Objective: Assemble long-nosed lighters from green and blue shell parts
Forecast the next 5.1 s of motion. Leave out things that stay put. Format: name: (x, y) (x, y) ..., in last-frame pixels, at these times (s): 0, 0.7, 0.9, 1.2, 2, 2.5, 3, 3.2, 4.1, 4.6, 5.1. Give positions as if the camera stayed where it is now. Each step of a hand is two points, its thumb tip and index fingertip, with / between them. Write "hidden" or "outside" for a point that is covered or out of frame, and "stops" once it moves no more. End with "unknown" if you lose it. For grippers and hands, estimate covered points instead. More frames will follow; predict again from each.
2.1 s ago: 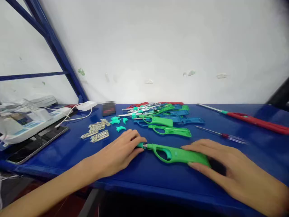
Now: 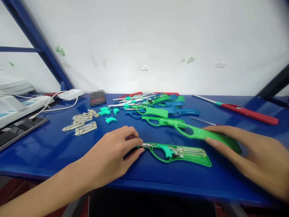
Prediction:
green lighter body with mechanism and metal nozzle: (171, 153) (172, 159) (173, 164) (173, 164) (174, 164) (175, 165) (174, 164) stops
left hand: (142, 144)/(145, 147) (167, 162)/(174, 150) (169, 163)/(174, 157) (173, 160)/(176, 157) (167, 156)/(175, 161) (151, 155)/(172, 158) (150, 155)/(161, 153) (147, 153)/(157, 154) (151, 155)/(161, 155) stops
right hand: (208, 140)/(201, 132) (200, 174)/(186, 161) (206, 178)/(189, 167) (209, 177)/(190, 168) (207, 178)/(194, 158) (207, 178)/(192, 159) (206, 180)/(195, 164) (208, 182)/(195, 165) (208, 181)/(194, 165) (215, 186)/(196, 168) (208, 182)/(193, 163)

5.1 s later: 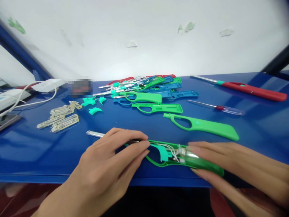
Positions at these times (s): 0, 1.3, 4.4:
green lighter body with mechanism and metal nozzle: (167, 153) (167, 153) (166, 162)
left hand: (137, 149)/(150, 148) (138, 148)/(155, 142) (132, 151)/(135, 157)

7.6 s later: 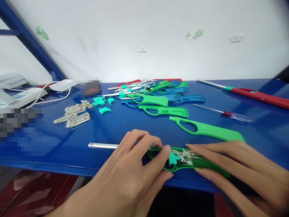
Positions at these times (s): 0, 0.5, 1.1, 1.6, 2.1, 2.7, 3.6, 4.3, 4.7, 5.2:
green lighter body with mechanism and metal nozzle: (175, 158) (176, 157) (176, 157) (176, 157) (182, 157) (182, 157) (176, 154) stops
left hand: (165, 163)/(173, 154) (163, 158)/(171, 155) (165, 162)/(170, 159) (163, 166)/(170, 157) (168, 154)/(163, 161) (167, 148)/(157, 164) (163, 173)/(169, 159) (172, 181)/(176, 157) (169, 172)/(173, 155) (151, 150)/(158, 139)
right hand: (208, 167)/(188, 151) (204, 169)/(192, 148) (206, 169)/(193, 153) (205, 169)/(195, 154) (201, 168)/(191, 148) (200, 164)/(191, 137) (199, 164)/(194, 144) (200, 165)/(185, 149) (198, 172)/(188, 150) (197, 168)/(183, 149)

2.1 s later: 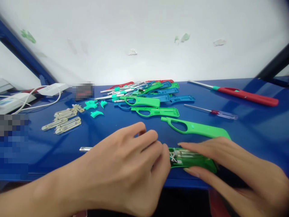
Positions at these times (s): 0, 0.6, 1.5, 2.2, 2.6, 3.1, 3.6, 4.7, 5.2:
left hand: (156, 155)/(154, 163) (156, 150)/(148, 167) (155, 175)/(160, 160) (163, 182)/(167, 158) (159, 174)/(163, 156) (141, 153)/(148, 141) (139, 145)/(140, 146) (140, 159)/(133, 158) (145, 163)/(135, 164)
right hand: (191, 167)/(181, 148) (189, 163)/(179, 137) (189, 163)/(183, 144) (189, 164)/(174, 150) (187, 172)/(178, 150) (186, 168)/(172, 149) (186, 167)/(173, 152) (190, 164)/(177, 148) (190, 170)/(180, 152)

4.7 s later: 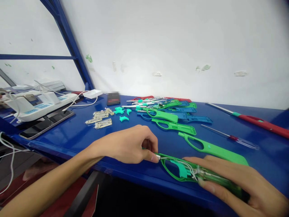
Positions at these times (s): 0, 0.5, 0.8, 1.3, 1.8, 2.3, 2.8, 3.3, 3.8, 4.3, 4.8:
green lighter body with mechanism and metal nozzle: (186, 170) (188, 174) (188, 173) (188, 174) (187, 168) (187, 171) (188, 173) (188, 172) (187, 167) (183, 162) (186, 162)
left hand: (160, 162)/(154, 160) (165, 166)/(155, 165) (166, 171)/(157, 165) (165, 168)/(157, 164) (163, 154)/(158, 158) (164, 158)/(159, 161) (166, 159)/(160, 163) (166, 158)/(162, 161) (164, 152)/(164, 155) (159, 147)/(161, 148) (180, 171)/(186, 162)
right hand: (205, 181)/(192, 163) (205, 186)/(195, 167) (206, 183)/(197, 165) (206, 186)/(196, 167) (196, 185)/(183, 156) (192, 183)/(176, 177) (184, 192)/(183, 182) (185, 203)/(178, 179) (183, 197)/(173, 168) (228, 160)/(217, 148) (225, 174)/(213, 155)

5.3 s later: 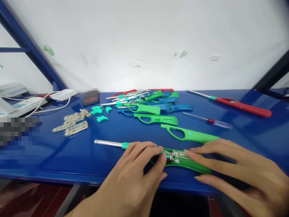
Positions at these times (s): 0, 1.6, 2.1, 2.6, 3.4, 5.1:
green lighter shell cover: (193, 136) hidden hidden (175, 152) hidden (174, 157)
green lighter body with mechanism and metal nozzle: (168, 157) (163, 157) (164, 157) (160, 157) (160, 158) (164, 157)
left hand: (162, 168)/(169, 159) (125, 145)/(132, 142) (129, 147)/(131, 147) (129, 146)/(131, 145) (129, 148)/(135, 146) (148, 161)/(156, 151)

